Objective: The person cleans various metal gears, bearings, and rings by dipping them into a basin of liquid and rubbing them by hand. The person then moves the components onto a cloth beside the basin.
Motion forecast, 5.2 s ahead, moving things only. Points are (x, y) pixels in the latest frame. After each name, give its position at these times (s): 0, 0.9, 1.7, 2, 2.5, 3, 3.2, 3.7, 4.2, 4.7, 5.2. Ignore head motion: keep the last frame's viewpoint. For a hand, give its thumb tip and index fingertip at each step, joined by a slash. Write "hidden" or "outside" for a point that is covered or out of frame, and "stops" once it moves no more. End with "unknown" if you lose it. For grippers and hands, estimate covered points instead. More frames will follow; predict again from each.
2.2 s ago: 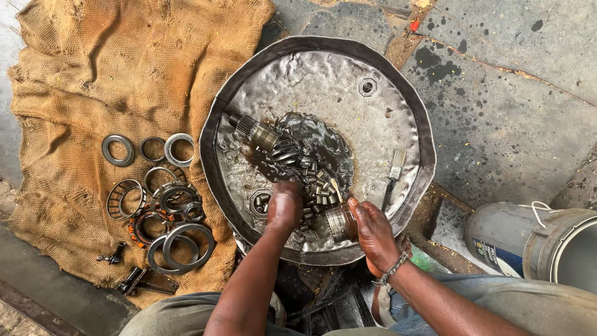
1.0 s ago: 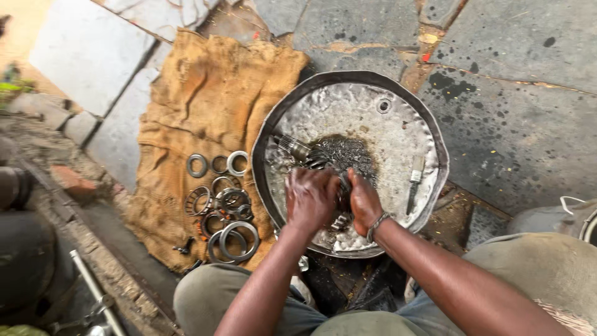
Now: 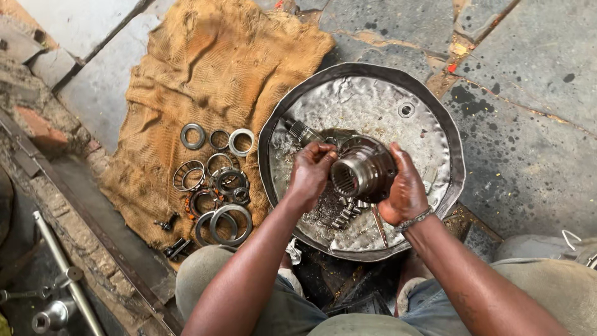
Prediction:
splined metal flange hub: (362, 171) (354, 171) (322, 187) (313, 196) (311, 189) (314, 195) (316, 197) (322, 186) (322, 191) (332, 187) (328, 181)
small dark cleaning rag: (334, 142) (361, 159) (338, 172) (330, 178) (372, 168) (369, 162) (359, 148) (378, 172) (339, 173) (320, 174) (329, 178)
left hand: (333, 156)/(337, 152) (358, 167)/(349, 154) (308, 175)/(317, 176) (295, 187)/(310, 189) (293, 184)/(307, 179) (289, 185)/(309, 182) (289, 185)/(306, 183) (293, 173)/(321, 177) (297, 177)/(328, 171) (322, 171)/(334, 175) (318, 165)/(315, 170)
right hand: (398, 145)/(373, 148) (384, 142)/(360, 166) (328, 178)/(326, 190) (319, 193)/(318, 196) (379, 178)/(388, 160) (371, 180)/(364, 175) (378, 167)/(359, 149) (393, 159)/(390, 161) (338, 157)/(337, 160) (317, 168)/(316, 175) (324, 183)/(328, 170)

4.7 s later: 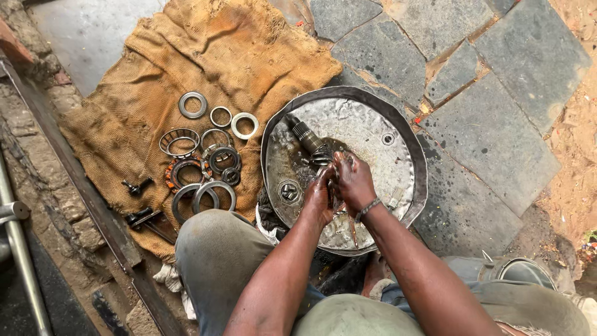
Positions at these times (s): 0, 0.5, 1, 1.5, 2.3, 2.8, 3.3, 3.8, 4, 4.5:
splined metal flange hub: (332, 187) (334, 179) (335, 181) (336, 177) (341, 182) (343, 190) (342, 189) (340, 182) (342, 184) (346, 186)
small dark cleaning rag: (339, 166) (348, 170) (355, 163) (362, 193) (349, 181) (349, 196) (349, 200) (372, 183) (353, 182) (354, 193)
left hand: (328, 169)/(335, 177) (333, 160)/(321, 168) (337, 166)/(323, 170) (321, 157)/(335, 160) (330, 165)/(339, 170) (334, 169)/(345, 172) (333, 168)/(346, 174) (329, 164)/(340, 164) (331, 168)/(341, 167) (334, 167)/(345, 168)
right hand: (338, 160)/(333, 167) (344, 173)/(347, 164) (352, 158)/(360, 161) (358, 189)/(357, 190) (351, 199)/(348, 179) (348, 203)/(344, 191) (341, 204)/(339, 202) (378, 188)/(375, 184) (361, 195)/(355, 184) (354, 203)/(350, 192)

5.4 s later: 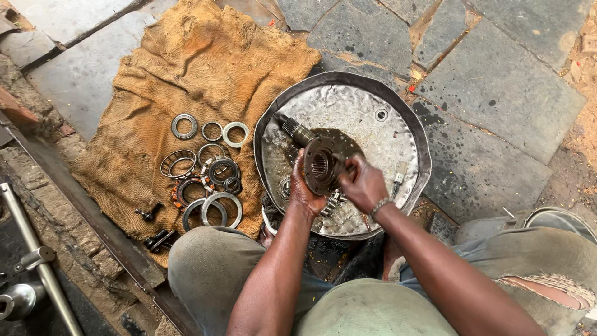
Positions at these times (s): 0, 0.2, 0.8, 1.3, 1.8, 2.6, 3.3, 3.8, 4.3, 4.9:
splined metal flange hub: (321, 166) (314, 164) (321, 172) (328, 170) (328, 171) (329, 173) stops
small dark cleaning rag: (344, 171) (337, 182) (326, 181) (347, 160) (345, 175) (352, 181) (356, 165) (352, 167) (354, 168) (365, 178)
left hand: (295, 153)/(318, 150) (290, 153)/(315, 152) (302, 154)/(319, 152) (306, 154)/(328, 152) (307, 155)/(330, 153) (315, 155)/(326, 156) (319, 156)/(326, 158) (317, 157)/(326, 158) (321, 159)/(326, 163) (339, 171)/(317, 159)
right hand: (337, 175)/(343, 172) (335, 179)/(339, 174) (330, 188)/(323, 177) (341, 156)/(344, 142) (358, 180)/(344, 177) (351, 172)/(358, 173) (345, 164)/(348, 157) (338, 166)/(340, 160) (346, 165)/(347, 162) (366, 164)/(366, 162)

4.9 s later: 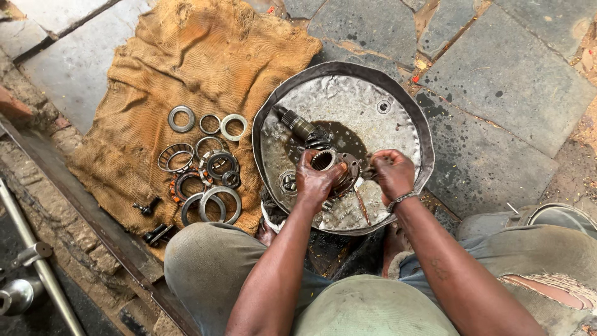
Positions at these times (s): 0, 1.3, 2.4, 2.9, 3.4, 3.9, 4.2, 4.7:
splined metal flange hub: (335, 169) (336, 168) (345, 187) (333, 187) (319, 186) (320, 183) (289, 164) (132, 181)
round metal basin: (342, 147) (342, 147) (342, 147) (342, 147) (342, 147) (351, 147) stops
small dark cleaning rag: (370, 172) (364, 187) hidden hidden hidden hidden hidden hidden
left hand: (344, 164)/(321, 151) (334, 159)/(313, 154) (339, 181)/(323, 179) (332, 180)/(316, 177) (317, 184)/(306, 180) (322, 220)/(312, 205) (322, 224)/(312, 214) (315, 212)/(302, 200)
right hand: (373, 158)/(372, 155) (364, 170)/(362, 172) (354, 193)/(353, 188) (345, 188)/(345, 184) (330, 184)/(333, 184) (325, 180)/(329, 179) (288, 164)/(293, 161) (176, 163)/(175, 162)

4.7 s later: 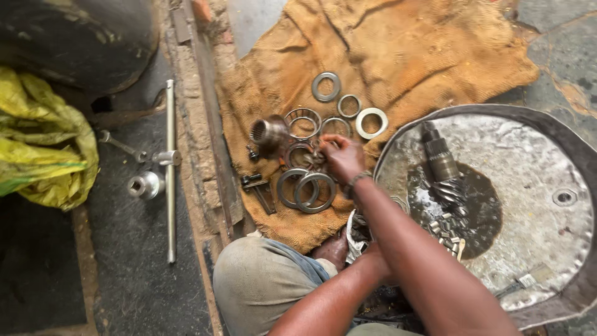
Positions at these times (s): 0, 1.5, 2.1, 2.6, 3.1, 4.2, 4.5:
pinion gear shaft: (441, 166) (441, 166) (443, 194) (434, 215) stops
round metal basin: (494, 215) (475, 219) (479, 219) (483, 216) (485, 217) (485, 212) (486, 211)
small dark cleaning rag: hidden (465, 218) (456, 216) (460, 220) (464, 224) (500, 263) (494, 248)
left hand: (419, 270)/(409, 244) (420, 233)/(410, 242) (422, 239)/(414, 242) (424, 238)/(415, 240) (414, 233)/(407, 245) (423, 228)/(417, 241) (419, 230)/(414, 241)
right hand: (321, 144)/(319, 141) (456, 220)/(472, 217) (447, 214)/(461, 214) (437, 203)/(451, 196) (446, 235)/(460, 219) (511, 266)/(505, 262) (499, 260)/(501, 249)

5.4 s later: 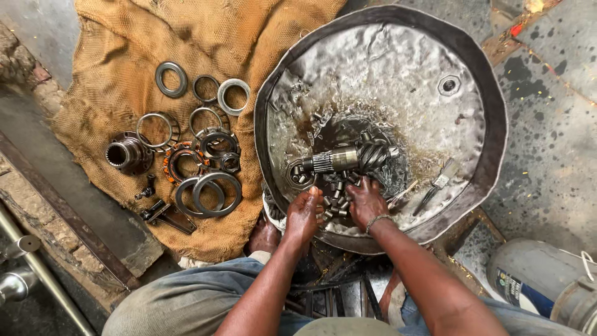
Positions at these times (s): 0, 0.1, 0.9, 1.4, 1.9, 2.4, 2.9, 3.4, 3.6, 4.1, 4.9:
small dark cleaning rag: hidden hidden (332, 211) (337, 213) (346, 197) (344, 194) (405, 209) (394, 173) (388, 170) (385, 178) (376, 181)
handful of steel bearing rollers: (340, 194) (339, 194) (313, 216) (325, 236) (330, 225) (326, 226) (324, 214) (321, 203) (329, 194) (328, 196) (322, 195)
left hand: (316, 192)/(321, 196) (315, 192)/(322, 195) (308, 171)/(334, 168) (338, 182)/(369, 181) (336, 184)/(354, 188) (324, 190)/(355, 194) (310, 175)/(334, 171) (315, 175)/(330, 166) (316, 170)/(336, 164) (314, 168)/(336, 165) (313, 171)/(331, 169)
right hand: (360, 206)/(348, 186) (370, 208)/(348, 188) (319, 227)/(319, 190) (341, 227)/(334, 218) (342, 197)/(347, 191) (332, 193)/(341, 192) (395, 195)/(404, 183) (394, 190)/(402, 176) (384, 207)/(379, 185) (373, 205)/(375, 196) (378, 202)/(374, 188)

